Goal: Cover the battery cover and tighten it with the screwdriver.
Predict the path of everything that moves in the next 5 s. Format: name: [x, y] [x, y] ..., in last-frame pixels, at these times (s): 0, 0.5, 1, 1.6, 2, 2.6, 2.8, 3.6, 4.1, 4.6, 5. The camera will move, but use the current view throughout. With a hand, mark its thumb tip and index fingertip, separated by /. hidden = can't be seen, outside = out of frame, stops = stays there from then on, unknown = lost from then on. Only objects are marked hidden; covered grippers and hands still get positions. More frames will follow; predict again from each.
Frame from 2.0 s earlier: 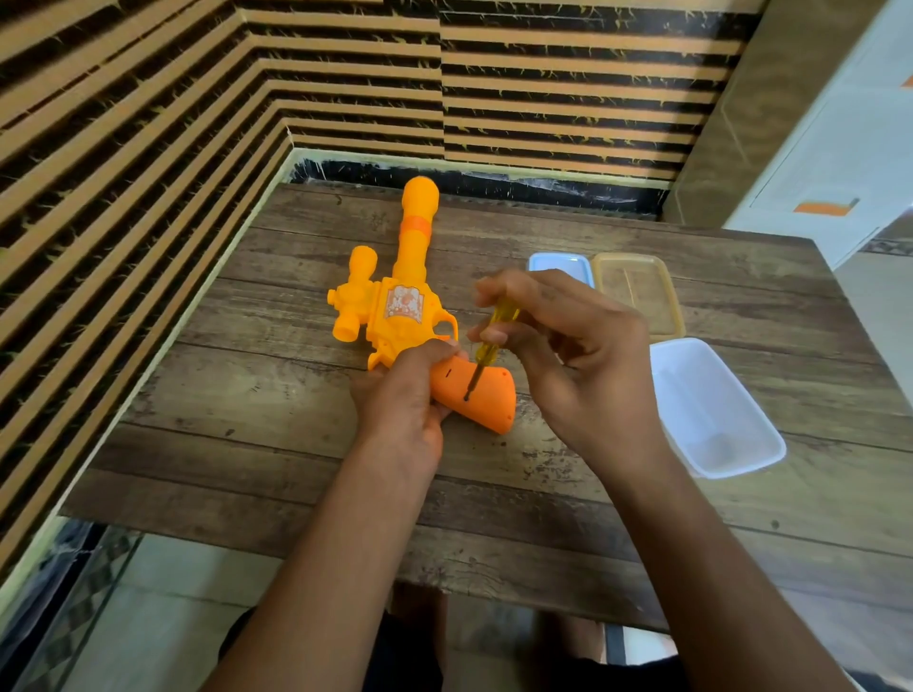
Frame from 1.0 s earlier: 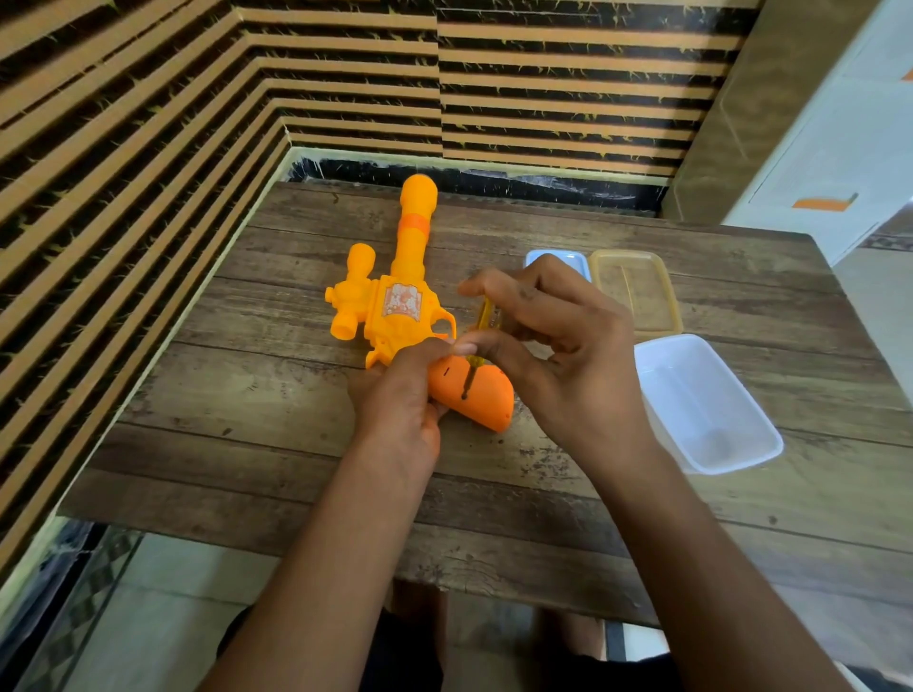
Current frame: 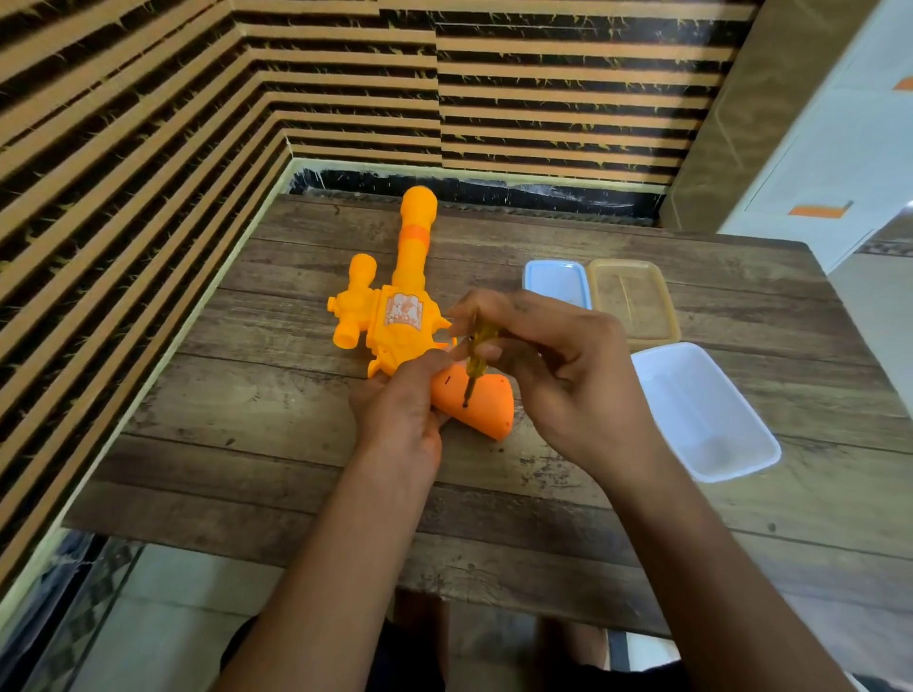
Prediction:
right hand: [498, 343]/[463, 316] [497, 339]/[461, 314] [487, 332]/[466, 311] [478, 329]/[476, 300] [491, 339]/[468, 306] [475, 342]/[465, 314] [504, 353]/[469, 323] [496, 324]/[480, 296] [517, 329]/[468, 307] [478, 339]/[453, 311] [506, 350]/[448, 322]

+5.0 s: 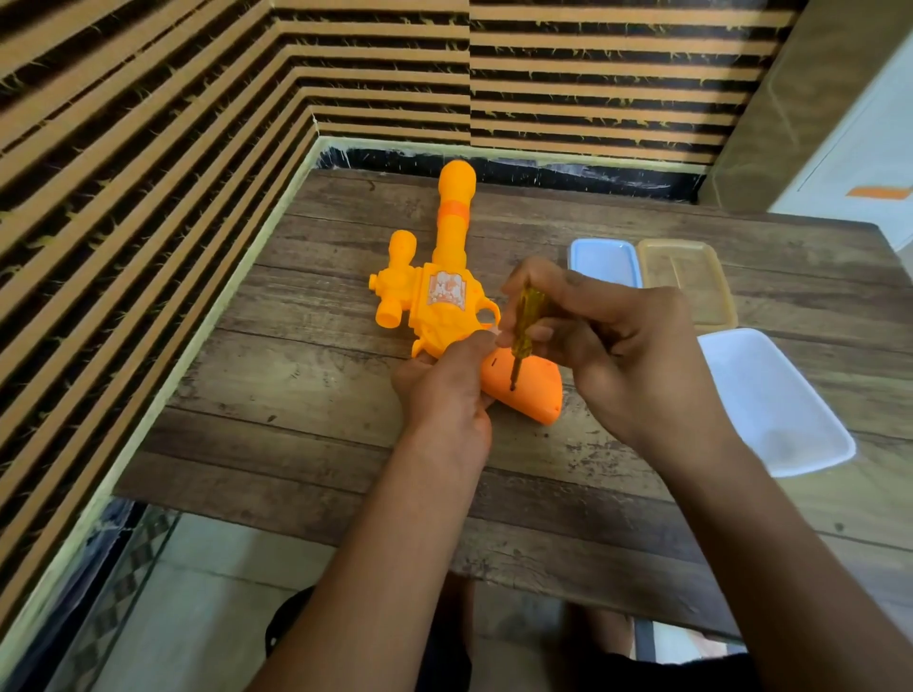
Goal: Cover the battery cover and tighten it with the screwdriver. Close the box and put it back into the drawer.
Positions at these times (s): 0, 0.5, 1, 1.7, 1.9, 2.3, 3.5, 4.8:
orange toy gun: [447, 293] [443, 292] [431, 294] [421, 304] stops
yellow screwdriver: [524, 338] [549, 331] [518, 321] [492, 291] [495, 287] [500, 294] stops
white plastic box: [772, 402] [772, 402] [772, 402] [772, 402] [772, 402] [772, 402] [652, 408] [660, 419]
translucent tan lid: [688, 282] [688, 282] [688, 282] [688, 282] [688, 282] [688, 282] [689, 278] [650, 385]
left hand: [501, 337]/[482, 318] [503, 339]/[481, 322] [469, 358]/[452, 365] [435, 358]/[408, 368] [443, 354]/[410, 352] [472, 331]/[467, 324] [603, 362]/[591, 352] [584, 329]/[593, 346]
right hand: [562, 331]/[507, 299] [580, 321]/[560, 267] [554, 323]/[507, 297] [514, 328]/[489, 328] [513, 324]/[494, 330] [541, 324]/[511, 305] [681, 338]/[677, 321] [614, 417]/[655, 329]

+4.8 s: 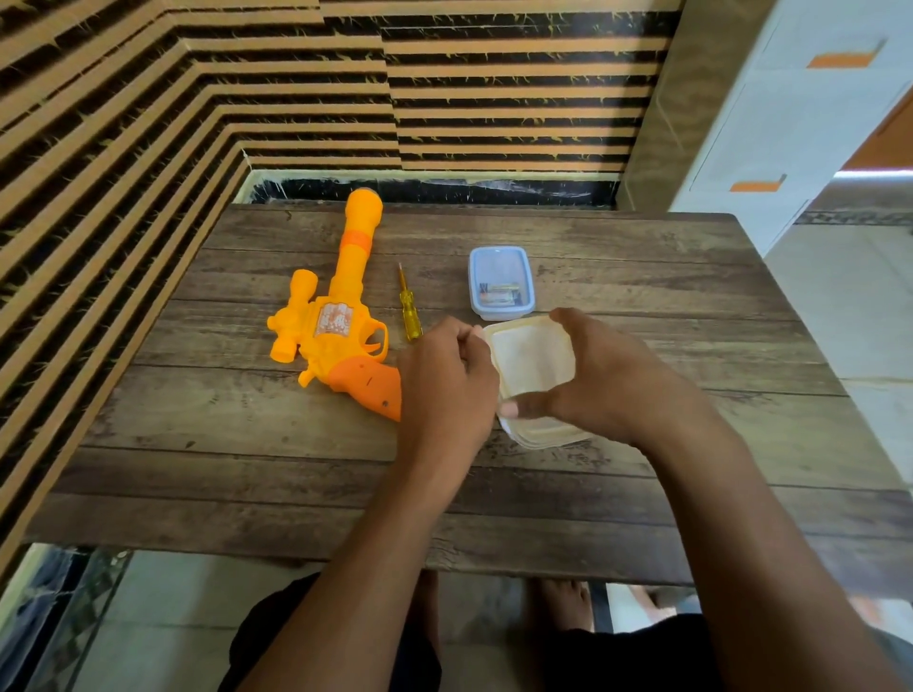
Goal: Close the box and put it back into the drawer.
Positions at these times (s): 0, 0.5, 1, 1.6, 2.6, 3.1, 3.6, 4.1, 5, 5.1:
yellow screwdriver: [408, 304] [408, 304] [408, 304] [408, 304] [417, 283] [423, 270] [456, 261] [387, 227] outside outside
white plastic box: [542, 399] [541, 390] [514, 342] [522, 347] [549, 345] [555, 327] [551, 327] [462, 242] outside outside
translucent tan lid: [535, 371] [538, 377] [513, 332] [522, 341] [549, 339] [555, 322] [551, 321] [462, 243] outside outside
small blue battery box: [501, 281] [501, 281] [501, 281] [501, 281] [501, 281] [501, 281] [501, 281] [525, 273] outside hidden
left hand: [473, 328]/[484, 342] [482, 332]/[481, 366] [455, 297]/[476, 320] [465, 292]/[488, 354] [423, 306]/[409, 285] [436, 274]/[444, 285] [463, 266]/[491, 291] [433, 202]/[430, 232] outside outside
right hand: [498, 401]/[536, 321] [540, 334]/[569, 351] [527, 270]/[547, 304] [570, 249]/[569, 346] [592, 259]/[599, 335] [603, 247]/[617, 327] [612, 226]/[625, 331] [532, 234]/[542, 267] outside unknown

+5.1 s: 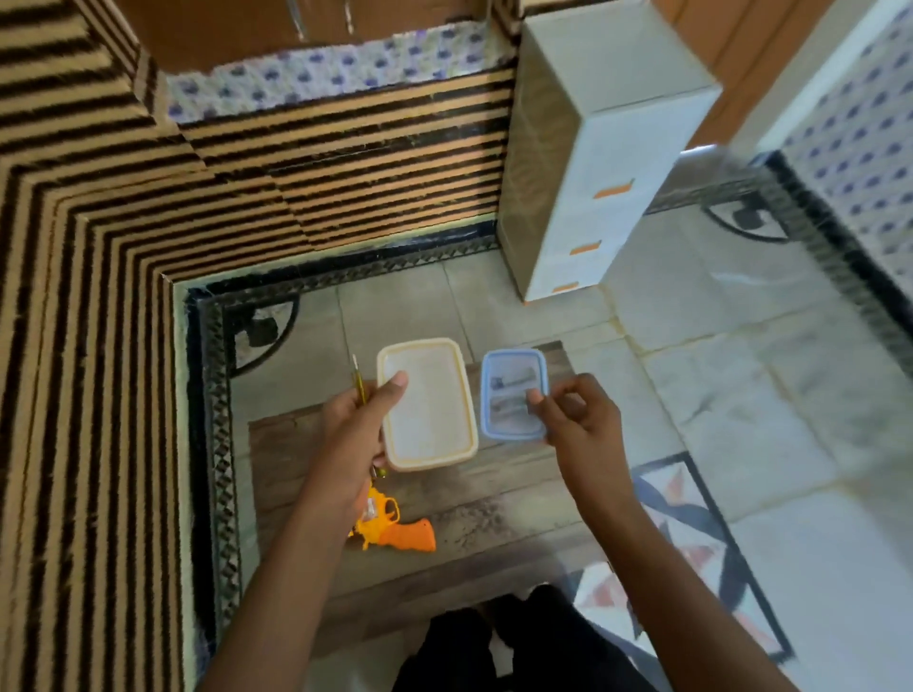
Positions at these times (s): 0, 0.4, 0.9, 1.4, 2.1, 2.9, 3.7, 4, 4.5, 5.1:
yellow screwdriver: [361, 391] [502, 353] [897, 327] outside outside outside [583, 52] [580, 48] [582, 52] [585, 58]
white plastic box: [427, 407] [571, 391] outside outside outside outside [618, 54] stops
translucent tan lid: [427, 402] [575, 386] outside outside outside outside [619, 49] stops
small blue battery box: [514, 394] [704, 376] outside outside outside outside [659, 37] stops
left hand: [403, 380]/[404, 403] [551, 350]/[542, 377] outside/[911, 360] outside outside outside [602, 42]/[597, 61] [596, 37]/[586, 58] [578, 57]/[569, 58] [592, 49]/[577, 50]
right hand: [536, 391]/[551, 411] [743, 382]/[747, 390] outside outside outside outside [673, 30]/[676, 28] [670, 36]/[672, 36] [669, 36]/[676, 37] [698, 74]/[694, 66]

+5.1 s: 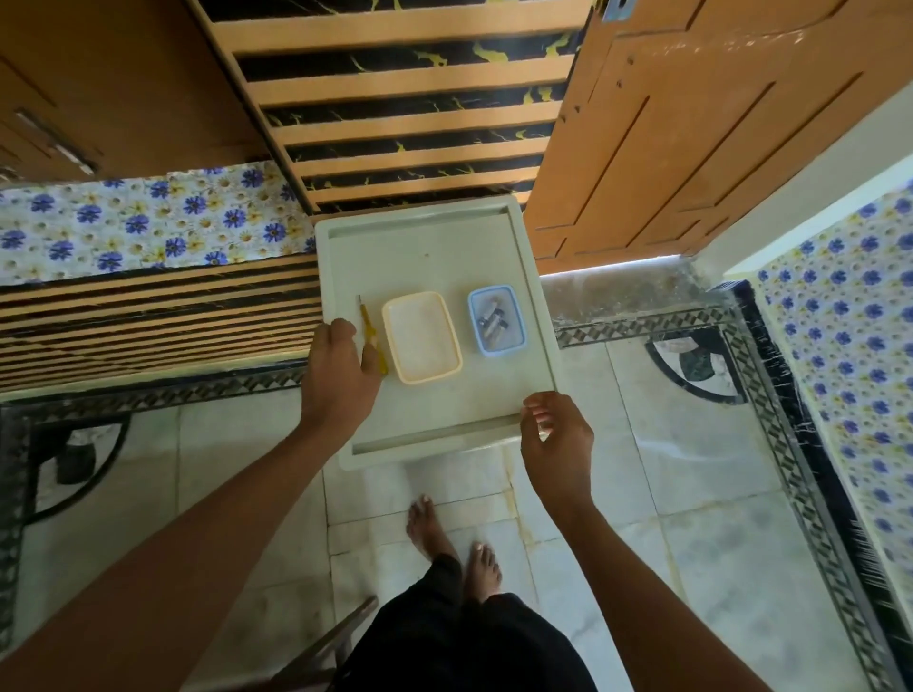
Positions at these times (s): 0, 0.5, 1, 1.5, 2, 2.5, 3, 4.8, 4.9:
small blue battery box: [496, 320] [496, 320] [496, 320] [496, 320] [496, 320] [496, 320] [496, 320] [495, 437] [494, 435]
white drawer flap with orange handle: [461, 452] [461, 452] [456, 443] [456, 460] [471, 506] [458, 453] stops
left hand: [371, 343]/[353, 335] [407, 435]/[358, 382] [394, 423]/[357, 380] [396, 425]/[362, 380] [399, 432]/[364, 385] [400, 429]/[363, 383] [415, 365]/[390, 344] unknown
right hand: [533, 415]/[527, 404] [500, 490]/[491, 482] [468, 477]/[463, 465] [486, 528]/[474, 493] [513, 576]/[500, 567] [481, 479]/[489, 462] [511, 355]/[535, 336] [518, 436]/[518, 434] [514, 433]/[516, 434]

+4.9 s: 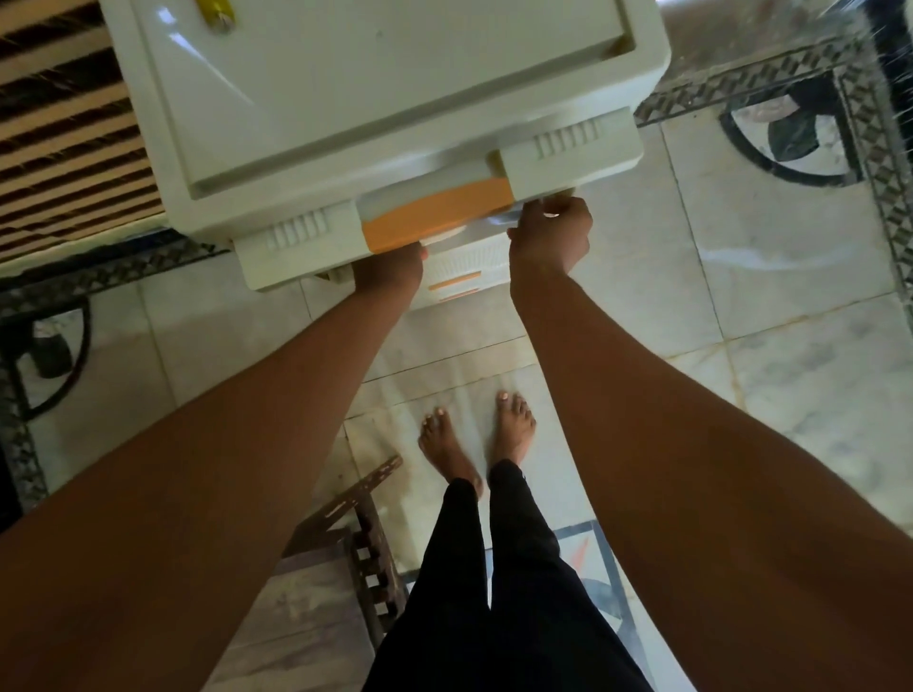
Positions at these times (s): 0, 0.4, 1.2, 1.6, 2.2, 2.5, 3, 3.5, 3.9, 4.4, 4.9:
yellow screwdriver: [214, 10] [214, 10] [214, 10] outside [384, 352] [392, 311] hidden hidden hidden hidden hidden
white drawer flap with orange handle: [435, 197] [435, 197] [435, 197] [435, 197] [435, 197] [435, 197] [435, 197] [435, 197] [435, 197] [423, 202] [457, 242]
right hand: [534, 204]/[538, 206] [514, 203]/[537, 212] [468, 137]/[464, 98] [429, 114]/[425, 89] [439, 106]/[432, 84] [440, 118]/[427, 86] [437, 118]/[427, 88] [432, 122]/[426, 90] [431, 126]/[421, 99] [412, 218]/[410, 179] [404, 300]/[437, 321]

